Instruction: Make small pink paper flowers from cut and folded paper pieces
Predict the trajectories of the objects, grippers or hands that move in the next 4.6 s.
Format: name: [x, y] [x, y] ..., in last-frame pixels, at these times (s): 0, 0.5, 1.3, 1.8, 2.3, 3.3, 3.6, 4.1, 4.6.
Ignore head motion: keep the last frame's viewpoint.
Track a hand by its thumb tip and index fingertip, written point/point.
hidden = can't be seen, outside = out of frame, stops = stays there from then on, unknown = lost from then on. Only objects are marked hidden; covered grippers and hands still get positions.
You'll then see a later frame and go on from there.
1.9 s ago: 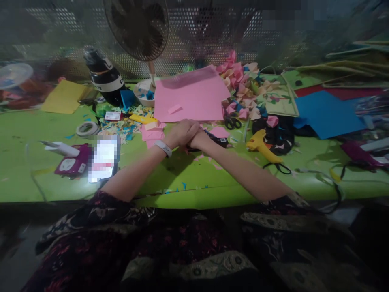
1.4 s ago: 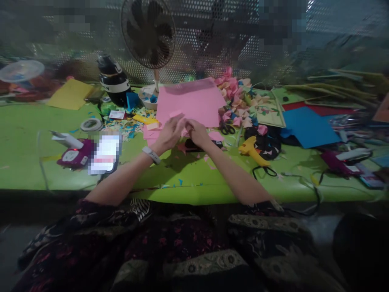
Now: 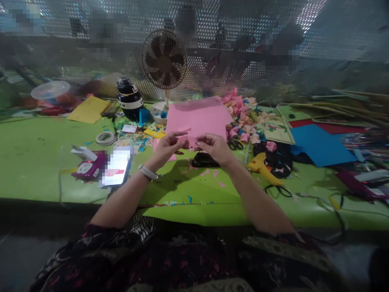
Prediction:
folded pink paper flower: [191, 143] [190, 143] [192, 146] [192, 150] [190, 151] [191, 146] [189, 140] stops
left hand: [188, 141]/[186, 134] [186, 141]/[185, 133] [187, 142]/[186, 135] [191, 148]/[190, 139] [195, 160]/[194, 141] [188, 145]/[187, 131] [184, 142]/[186, 135] stops
right hand: [193, 144]/[194, 142] [192, 145]/[192, 144] [191, 149]/[190, 145] [192, 152]/[189, 147] [195, 155]/[188, 147] [193, 146]/[195, 148] [192, 145]/[193, 147] stops

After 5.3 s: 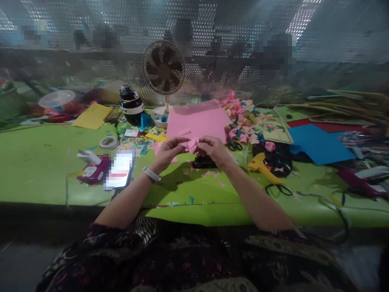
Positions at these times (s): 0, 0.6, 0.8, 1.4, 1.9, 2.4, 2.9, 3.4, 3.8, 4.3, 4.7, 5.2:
folded pink paper flower: [191, 145] [191, 146] [190, 144] [188, 143] [186, 143] [185, 141] [183, 140] [188, 143] [193, 144] stops
left hand: [186, 146]/[187, 141] [186, 148]/[188, 141] [187, 148]/[187, 138] [187, 147]/[186, 137] [187, 146]/[185, 135] [186, 145]/[183, 136] [185, 144]/[179, 136] [189, 146]/[187, 136] [186, 146]/[188, 140] [190, 148]/[190, 145] [181, 139]/[183, 135] [182, 140]/[183, 137]
right hand: [195, 144]/[196, 147] [194, 145]/[195, 148] [196, 146]/[194, 134] [194, 146]/[190, 145] [193, 147]/[186, 143] [191, 149]/[184, 141] [191, 152]/[183, 137] [194, 141]/[192, 136] [198, 138]/[195, 136] [193, 142]/[191, 138] [197, 139]/[196, 136] [197, 141]/[195, 137]

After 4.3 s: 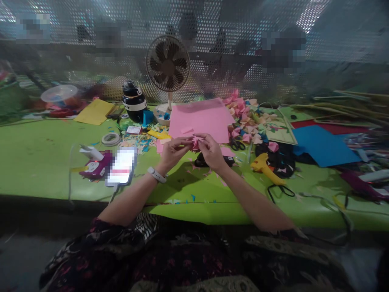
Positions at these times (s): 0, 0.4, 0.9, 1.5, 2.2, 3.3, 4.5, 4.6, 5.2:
left hand: [193, 146]/[193, 144] [185, 137]/[187, 133] [185, 138]/[186, 135] [190, 145]/[190, 137] [191, 146]/[191, 141] [186, 146]/[191, 140] [186, 147]/[191, 144] [188, 147]/[192, 145] [190, 146]/[193, 146]
right hand: [196, 140]/[195, 136] [200, 138]/[199, 134] [200, 140]/[198, 136] [199, 139]/[197, 136] [203, 137]/[199, 134] [199, 145]/[194, 143] [197, 148]/[194, 149] stops

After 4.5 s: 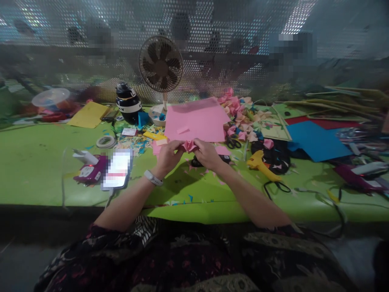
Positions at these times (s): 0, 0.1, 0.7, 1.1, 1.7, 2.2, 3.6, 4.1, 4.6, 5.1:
folded pink paper flower: [189, 146] [189, 146] [191, 142] [189, 144] [187, 141] [187, 139] hidden [184, 138] [186, 141] [187, 149]
left hand: [182, 147]/[187, 145] [183, 147]/[188, 145] [186, 146]/[189, 147] [185, 147]/[190, 147] [182, 162]/[188, 134] [187, 161]/[187, 135] unknown
right hand: [193, 148]/[190, 149] [192, 148]/[189, 149] [192, 147]/[191, 150] [189, 150]/[186, 151] [186, 163]/[176, 143] [185, 162]/[179, 134] [213, 171]/[192, 165] unknown

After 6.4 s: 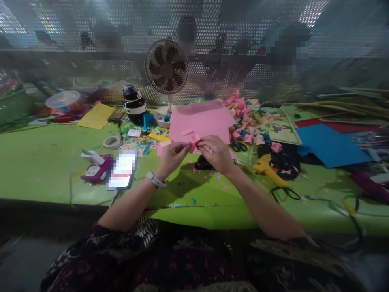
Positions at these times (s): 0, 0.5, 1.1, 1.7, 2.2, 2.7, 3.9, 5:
folded pink paper flower: [193, 142] [193, 143] [193, 142] [193, 144] [193, 142] [200, 135] [194, 145] [188, 155]
left hand: [194, 145]/[192, 150] [193, 146]/[191, 150] [192, 148]/[190, 149] [195, 148]/[193, 152] [192, 146]/[190, 151] [189, 141]/[188, 149] [186, 149]/[191, 143] [181, 146]/[180, 152]
right hand: [198, 146]/[195, 148] [197, 147]/[194, 148] [197, 148]/[193, 149] [198, 147]/[194, 148] [197, 148]/[194, 148] [206, 140]/[204, 141] [201, 146]/[195, 146] [203, 139]/[201, 138]

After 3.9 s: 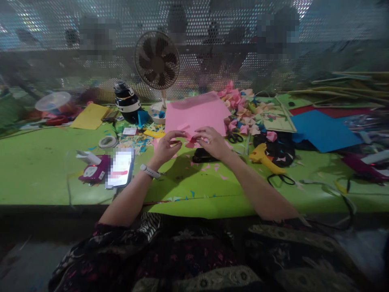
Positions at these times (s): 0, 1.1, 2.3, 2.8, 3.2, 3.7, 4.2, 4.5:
folded pink paper flower: [190, 140] [185, 150] stops
small pink paper strip: [182, 126] [182, 126] [180, 131] [180, 131] [180, 132] [178, 132] stops
black-handled scissors: [235, 137] [235, 137] [235, 137] [235, 137] [233, 136] [236, 140] [244, 140] [218, 132]
left hand: [182, 144]/[186, 137] [178, 141]/[177, 148] [181, 136]/[180, 138] [181, 137]/[179, 136] [182, 136]/[180, 138] [183, 136]/[178, 137] [180, 135]/[178, 135] [180, 135]/[178, 134]
right hand: [197, 140]/[191, 140] [199, 132]/[196, 132] [200, 132]/[201, 130] [241, 139]/[242, 140] [233, 141]/[237, 138] [238, 144]/[242, 144] [250, 144]/[253, 146] [224, 142]/[224, 139]

